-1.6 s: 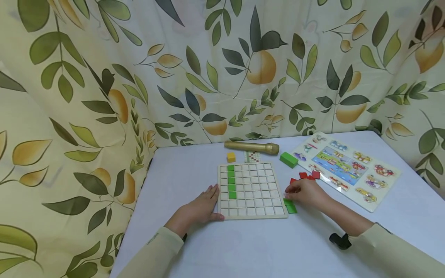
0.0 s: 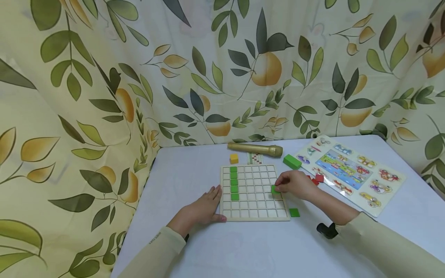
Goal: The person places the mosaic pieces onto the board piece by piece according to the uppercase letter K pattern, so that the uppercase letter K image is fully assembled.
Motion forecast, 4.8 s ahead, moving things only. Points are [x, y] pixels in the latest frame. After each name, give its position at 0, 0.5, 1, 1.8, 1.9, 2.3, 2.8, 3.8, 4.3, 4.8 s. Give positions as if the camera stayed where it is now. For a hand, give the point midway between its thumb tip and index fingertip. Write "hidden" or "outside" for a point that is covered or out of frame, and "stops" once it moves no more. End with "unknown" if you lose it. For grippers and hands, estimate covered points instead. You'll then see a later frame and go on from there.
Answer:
green square tile: [275, 189] [259, 188] [246, 192] [235, 203] stops
right hand: [282, 187] [267, 186] [255, 189] [244, 199] [243, 200] [242, 202] [242, 203] [269, 193] [285, 198] [296, 205]

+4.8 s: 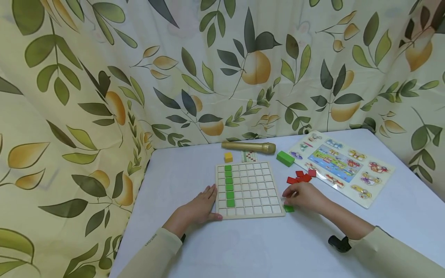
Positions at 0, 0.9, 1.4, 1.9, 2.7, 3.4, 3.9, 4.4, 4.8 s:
green square tile: [289, 208] [288, 208] [281, 200] [261, 197] [238, 202] [230, 210] stops
right hand: [290, 200] [295, 207] [288, 198] [268, 194] [246, 199] [237, 207] stops

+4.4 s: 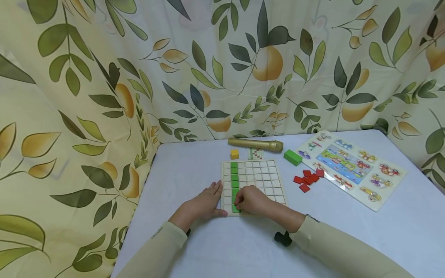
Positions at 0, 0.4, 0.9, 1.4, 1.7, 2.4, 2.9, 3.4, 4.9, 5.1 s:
red square tile: [305, 188] [305, 188] [305, 188] [305, 188] [305, 188] hidden hidden [304, 188] [250, 180] [246, 181]
right hand: [244, 207] [243, 208] [242, 209] [242, 209] [246, 205] [285, 191] [308, 189] [309, 189] [257, 179] [252, 180]

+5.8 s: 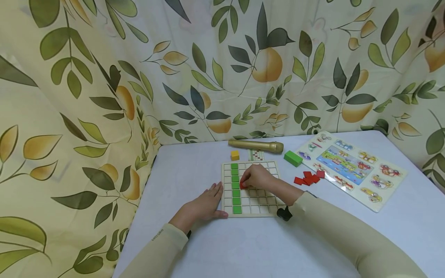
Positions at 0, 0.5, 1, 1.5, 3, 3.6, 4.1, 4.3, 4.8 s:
red square tile: [308, 180] [308, 180] [308, 180] hidden [308, 179] [306, 179] [280, 172] [272, 171] [259, 172]
right hand: [250, 184] [250, 184] [253, 181] [276, 175] [315, 180] [311, 178] [289, 171] [282, 169] [268, 170]

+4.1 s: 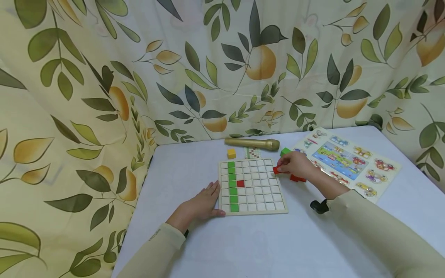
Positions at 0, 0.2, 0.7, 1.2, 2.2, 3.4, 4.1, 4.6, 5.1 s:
red square tile: [276, 170] [269, 169] [255, 170] [247, 174] stops
right hand: [285, 168] [278, 167] [264, 167] [257, 172] [257, 173] [293, 168] [315, 171] stops

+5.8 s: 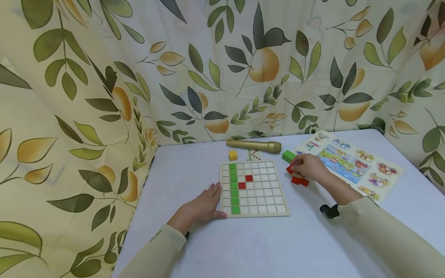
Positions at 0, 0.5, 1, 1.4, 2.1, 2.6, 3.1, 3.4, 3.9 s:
red square tile: [290, 169] [274, 169] [260, 168] [255, 169] stops
right hand: [298, 167] [282, 167] [269, 166] [265, 168] [264, 169] [266, 168] [281, 167] [293, 168] [307, 171]

